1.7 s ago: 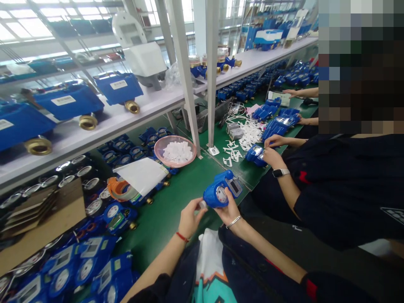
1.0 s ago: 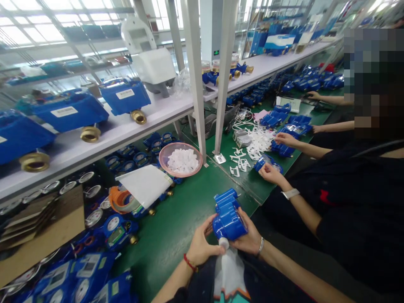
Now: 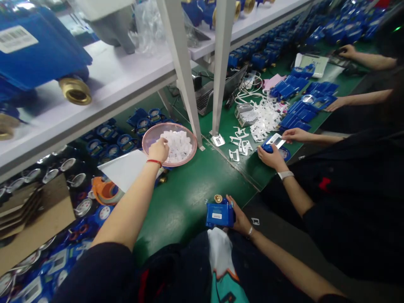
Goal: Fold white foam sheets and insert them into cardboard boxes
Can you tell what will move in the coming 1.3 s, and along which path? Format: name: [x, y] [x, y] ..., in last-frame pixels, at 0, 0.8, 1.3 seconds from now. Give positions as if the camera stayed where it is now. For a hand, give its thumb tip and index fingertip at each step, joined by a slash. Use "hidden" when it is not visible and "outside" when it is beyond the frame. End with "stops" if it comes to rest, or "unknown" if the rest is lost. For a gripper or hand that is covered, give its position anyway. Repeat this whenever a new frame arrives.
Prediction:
left hand: [166, 146]/[166, 143] [226, 204]/[227, 200] [229, 196]/[229, 196]
right hand: [232, 213]/[229, 199] [239, 215]/[235, 206] [237, 215]/[234, 203]

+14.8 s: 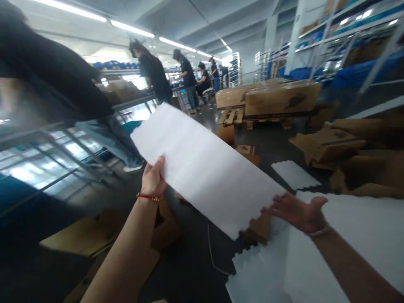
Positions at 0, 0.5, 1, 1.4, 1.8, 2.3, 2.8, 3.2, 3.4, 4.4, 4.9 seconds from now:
white notched foam sheet: [205, 168] [226, 199] [233, 219] [207, 201] [213, 194] [176, 202] [157, 227] [163, 236] [165, 240] [173, 237] [148, 221]
small open cardboard box: [165, 226] [165, 226] [173, 234] [150, 247] [163, 250] [137, 266] [137, 266] [137, 266] [137, 266] [137, 266] [134, 238]
left hand: [165, 156]/[163, 150] [160, 190]/[168, 178] [161, 206]/[159, 206] [146, 247]/[147, 231] [168, 280]/[179, 276] [144, 232]/[155, 216] [133, 243]/[131, 236] [138, 254]/[142, 246] [140, 251]/[144, 245] [160, 237]/[166, 229] [123, 221]/[127, 220]
right hand: [312, 195]/[276, 192] [241, 185]/[242, 174] [263, 198]/[261, 188] [242, 187]/[239, 176] [244, 195]/[243, 188] [206, 202]/[210, 196] [215, 228]/[218, 225] [195, 234]/[197, 230] [195, 233]/[199, 230] [187, 235]/[197, 217] [183, 229]/[192, 224]

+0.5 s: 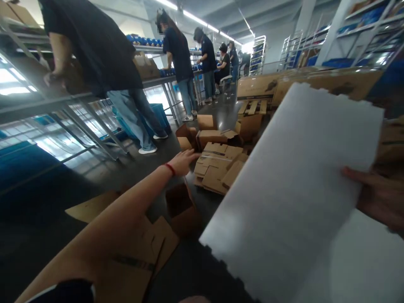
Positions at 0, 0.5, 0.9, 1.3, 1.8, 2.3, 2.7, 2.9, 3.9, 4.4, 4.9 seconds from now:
white notched foam sheet: [300, 189] [318, 216] [263, 189] [272, 182] [229, 185] [203, 212] [207, 222] [208, 227] [207, 224] [176, 202] [145, 169]
small open cardboard box: [183, 209] [202, 220] [190, 231] [196, 235] [200, 257] [200, 257] [200, 257] [200, 257] [200, 257] [168, 218] [155, 179]
left hand: [199, 170]/[207, 157] [194, 188]/[191, 188] [186, 231]/[185, 213] [204, 268]/[214, 265] [194, 215]/[198, 197] [175, 225]/[170, 216] [179, 237]/[181, 229] [179, 233]/[181, 227] [195, 221]/[200, 213] [152, 198]/[155, 198] [199, 204]/[201, 193]
right hand: [334, 172]/[330, 159] [386, 195]/[373, 180] [334, 176]/[330, 161] [328, 188]/[327, 178] [270, 190]/[274, 183] [273, 222]/[274, 218] [242, 225]/[242, 221] [240, 223]/[242, 220] [217, 223]/[227, 206] [215, 216]/[222, 211] [295, 186]/[297, 180]

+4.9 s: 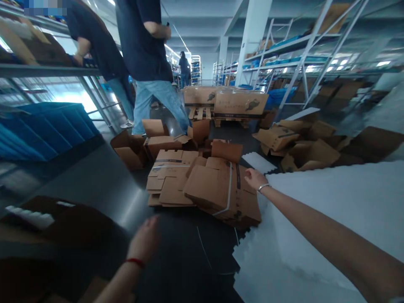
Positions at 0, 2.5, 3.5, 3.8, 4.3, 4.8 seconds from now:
white notched foam sheet: [338, 206] outside [160, 188] [244, 190] [218, 139] [111, 267]
left hand: [159, 233]/[158, 217] [298, 219]/[283, 205] unknown
right hand: [245, 177]/[245, 173] outside [280, 215]/[274, 209] [315, 140]/[298, 130] [300, 157]/[286, 148] [225, 273]/[225, 262]

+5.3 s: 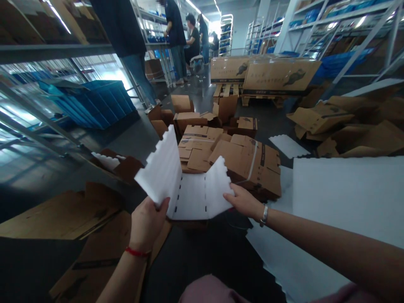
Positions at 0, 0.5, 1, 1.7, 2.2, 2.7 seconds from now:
white notched foam sheet: [191, 196] [188, 198] [193, 200] [154, 180] [127, 177] [127, 177]
small open cardboard box: [189, 224] [189, 224] [189, 224] [152, 184] [129, 181] [129, 181]
left hand: [167, 199]/[160, 207] [163, 192]/[143, 175] [173, 199]/[176, 198] [126, 175]/[121, 167] unknown
right hand: [225, 195]/[228, 197] [211, 202]/[211, 197] [203, 201]/[210, 190] [204, 201]/[195, 189] [249, 209]/[241, 206] [252, 186]/[251, 166]

